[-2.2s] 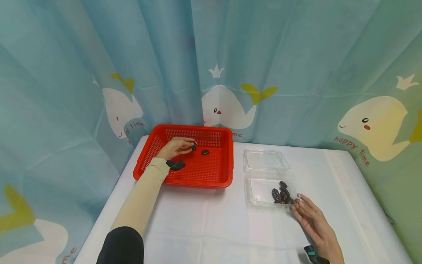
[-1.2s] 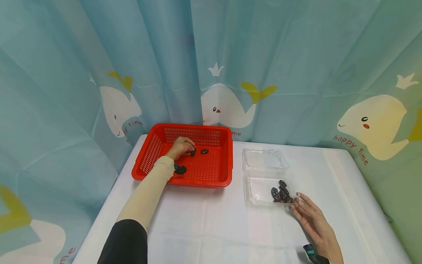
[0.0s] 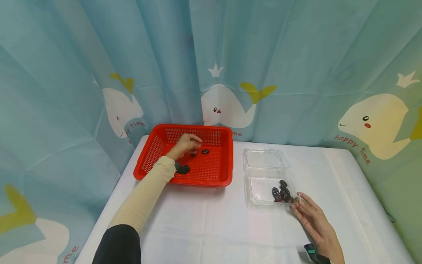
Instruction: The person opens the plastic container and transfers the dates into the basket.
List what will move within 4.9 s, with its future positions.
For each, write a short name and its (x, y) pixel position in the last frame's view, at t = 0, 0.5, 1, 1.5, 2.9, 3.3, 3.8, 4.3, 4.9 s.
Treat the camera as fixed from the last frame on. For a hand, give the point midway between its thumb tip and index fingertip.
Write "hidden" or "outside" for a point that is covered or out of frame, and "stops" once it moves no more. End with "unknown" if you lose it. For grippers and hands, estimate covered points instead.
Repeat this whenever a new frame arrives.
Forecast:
left hand: (201, 143) (216, 142) (231, 146) (246, 160) (272, 183) (274, 186) (276, 189) (279, 189) (283, 193)

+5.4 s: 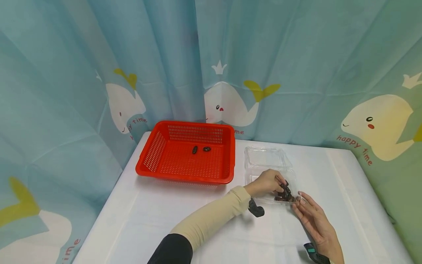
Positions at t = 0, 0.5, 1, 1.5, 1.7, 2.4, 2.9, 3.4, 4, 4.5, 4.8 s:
dark brown date: (280, 188) (279, 182) (271, 171) (254, 160) (248, 157) (219, 147) (212, 147) (213, 151) (212, 156) stops
left hand: (285, 190) (284, 181) (275, 169) (258, 158) (251, 154) (221, 143) (212, 143) (214, 147) (214, 152) (212, 155) (211, 156)

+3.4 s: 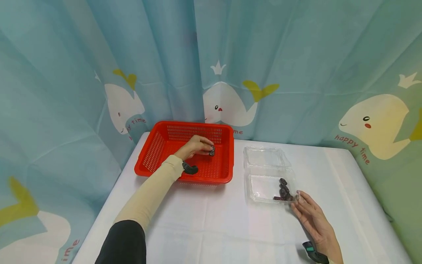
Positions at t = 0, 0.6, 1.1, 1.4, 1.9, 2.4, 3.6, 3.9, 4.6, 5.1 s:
left hand: (213, 147) (213, 152) (212, 155) (210, 156) (211, 152) (218, 149) (257, 171) (269, 176) (284, 186) (286, 190)

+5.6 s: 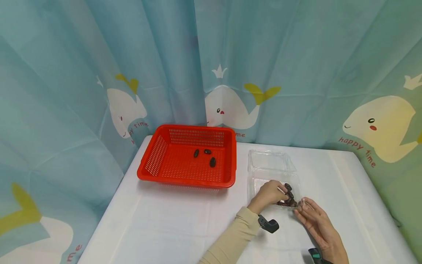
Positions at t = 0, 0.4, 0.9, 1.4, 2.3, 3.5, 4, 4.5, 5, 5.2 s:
dark brown date: (282, 203) (283, 201) (282, 197) (282, 193) (278, 168) (232, 155) (217, 154) (210, 156) (206, 158) (206, 159)
left hand: (288, 196) (287, 202) (287, 204) (290, 197) (277, 167) (232, 153) (216, 151) (210, 154) (207, 157) (207, 158)

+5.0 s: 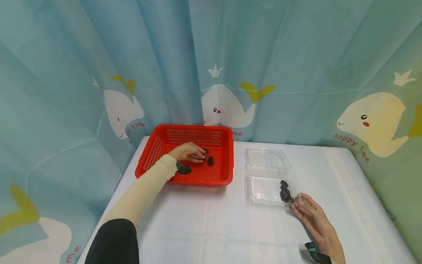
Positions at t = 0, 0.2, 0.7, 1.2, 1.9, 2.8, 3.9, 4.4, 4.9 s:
left hand: (204, 156) (205, 157) (206, 158) (205, 160) (206, 161) (214, 145) (245, 156) (264, 172) (277, 184)

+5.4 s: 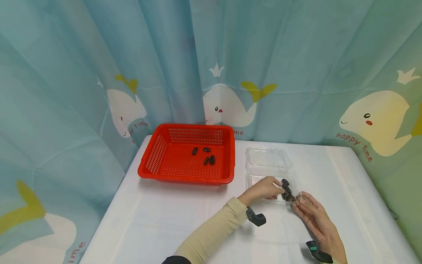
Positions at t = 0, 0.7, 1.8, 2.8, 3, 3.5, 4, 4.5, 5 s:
dark brown date: (285, 194) (285, 195) (285, 194) hidden hidden (279, 184) (267, 172) (247, 162) (231, 155)
left hand: (283, 191) (286, 196) (285, 195) (283, 196) (282, 192) (279, 183) (268, 171) (248, 158) (233, 151)

